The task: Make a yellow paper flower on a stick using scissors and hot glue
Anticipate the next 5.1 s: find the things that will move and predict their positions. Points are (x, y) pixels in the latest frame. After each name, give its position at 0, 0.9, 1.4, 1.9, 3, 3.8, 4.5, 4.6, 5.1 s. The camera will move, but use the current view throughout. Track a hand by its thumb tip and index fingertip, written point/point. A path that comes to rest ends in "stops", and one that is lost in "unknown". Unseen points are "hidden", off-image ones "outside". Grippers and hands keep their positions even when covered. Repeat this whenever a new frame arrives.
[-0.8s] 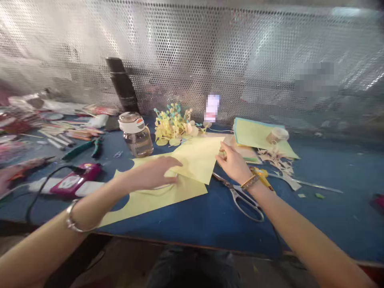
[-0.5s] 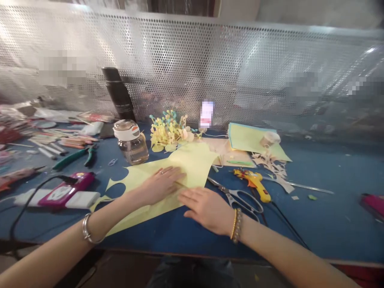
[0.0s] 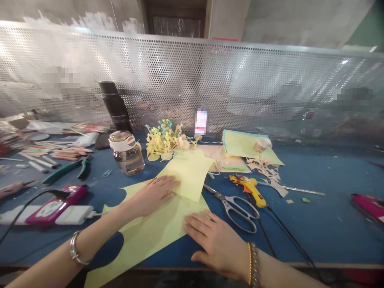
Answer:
yellow paper sheet with traced circles and round cutouts: (150, 228) (180, 243) (196, 128) (194, 183) (182, 160) (178, 152) (182, 155) (183, 156) (188, 157)
yellow paper sheet with a jagged edge: (187, 171) (189, 172) (190, 178) stops
large silver scissors: (229, 205) (229, 205) (229, 205) (229, 205) (227, 197) (237, 156) (227, 158) stops
left hand: (173, 194)/(180, 183) (173, 193)/(181, 182) (172, 149)/(182, 160) (175, 164)/(177, 163) (170, 155)/(169, 154) (164, 152)/(162, 151) (168, 154)/(167, 154) (169, 154)/(168, 154) (167, 153)/(160, 142)
right hand: (190, 264)/(183, 229) (242, 208)/(239, 210) (243, 146)/(240, 144) (227, 167)/(217, 169) (237, 210)/(237, 204) (235, 170)/(242, 168) (213, 169)/(222, 173) stops

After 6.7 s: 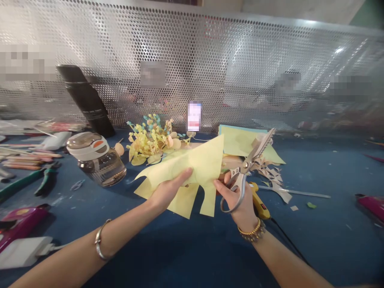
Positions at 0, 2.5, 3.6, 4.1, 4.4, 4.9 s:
yellow paper sheet with traced circles and round cutouts: (189, 166) (156, 166) (155, 173) (154, 173) (152, 168) (144, 163)
large silver scissors: (244, 169) (213, 184) (215, 183) (214, 185) (213, 186) (207, 187)
right hand: (214, 181)/(226, 184) (214, 189)/(197, 203) (215, 187)/(205, 212) unknown

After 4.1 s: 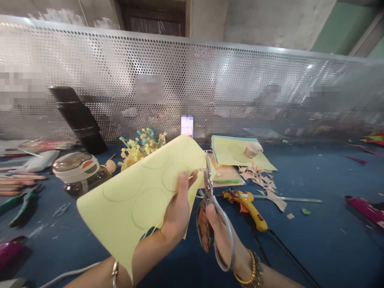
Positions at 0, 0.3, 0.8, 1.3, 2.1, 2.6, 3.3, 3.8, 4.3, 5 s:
yellow paper sheet with traced circles and round cutouts: (147, 192) (145, 187) (137, 182) (137, 181) (137, 179) (146, 175) (143, 169) (140, 163) (137, 160) (143, 164)
large silver scissors: (209, 200) (208, 200) (202, 203) (201, 201) (202, 202) (208, 198) (206, 201) (205, 203) (204, 201) (201, 204)
left hand: (184, 173)/(192, 172) (178, 172)/(188, 173) (167, 174)/(175, 174) unknown

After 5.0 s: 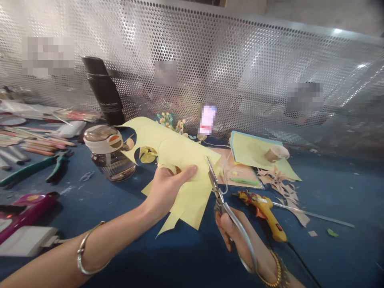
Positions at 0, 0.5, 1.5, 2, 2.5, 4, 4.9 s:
yellow paper sheet with traced circles and round cutouts: (168, 147) (170, 148) (170, 143) (174, 145) (176, 143) (199, 160) (198, 158)
left hand: (198, 167)/(198, 162) (200, 170)/(201, 170) (197, 164)/(198, 159) (202, 172)/(201, 165) (201, 171)/(201, 167) (196, 167)/(186, 156) (201, 170)/(191, 150)
right hand: (220, 216)/(223, 231) (223, 215)/(225, 231) (220, 218)/(230, 234) (224, 217)/(223, 231) (224, 216)/(231, 234) (214, 219)/(215, 233) (223, 216)/(229, 236)

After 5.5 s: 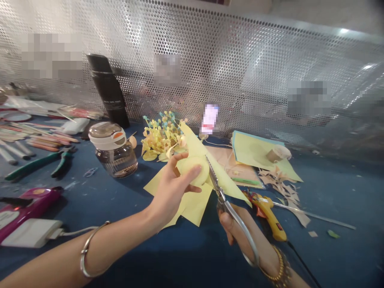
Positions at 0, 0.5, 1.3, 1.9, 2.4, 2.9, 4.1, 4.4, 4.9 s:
yellow paper sheet with traced circles and round cutouts: (203, 158) (218, 169) (239, 162) (236, 164) (243, 166) hidden (246, 165) stops
large silver scissors: (220, 197) (220, 198) (237, 196) (226, 195) (232, 196) stops
left hand: (202, 167)/(193, 156) (201, 168)/(202, 164) (204, 143)/(207, 139) (206, 145)/(208, 142) (216, 154)/(218, 144) unknown
right hand: (220, 215)/(225, 229) (222, 213)/(220, 228) (247, 216)/(235, 233) (231, 206)/(223, 224) (243, 209)/(224, 230) (243, 212)/(220, 233) (231, 209)/(221, 220) stops

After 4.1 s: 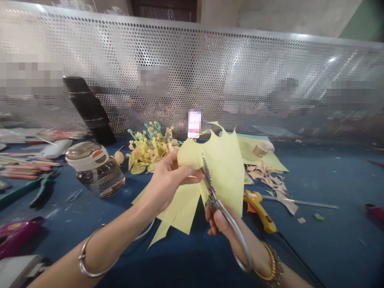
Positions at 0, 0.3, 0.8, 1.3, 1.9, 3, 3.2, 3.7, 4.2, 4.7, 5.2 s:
yellow paper sheet with traced circles and round cutouts: (220, 166) (221, 167) (220, 167) (220, 169) (219, 169) (221, 177) (220, 174) (220, 176) (219, 177) (216, 175) (215, 175)
left hand: (198, 167)/(199, 160) (197, 165)/(193, 160) (198, 159)/(195, 157) (201, 165)/(196, 155) (202, 165)/(196, 155) (201, 168)/(198, 156) (200, 167)/(197, 160) (200, 166)/(196, 159) (195, 160)/(193, 154) stops
right hand: (213, 211)/(208, 224) (214, 209)/(209, 221) (214, 210)/(209, 222) (219, 210)/(211, 227) (219, 212)/(216, 230) (216, 207)/(213, 232) (215, 209)/(215, 231) (213, 211)/(217, 231) (213, 212)/(217, 228) (211, 212)/(217, 225) (211, 212)/(220, 225)

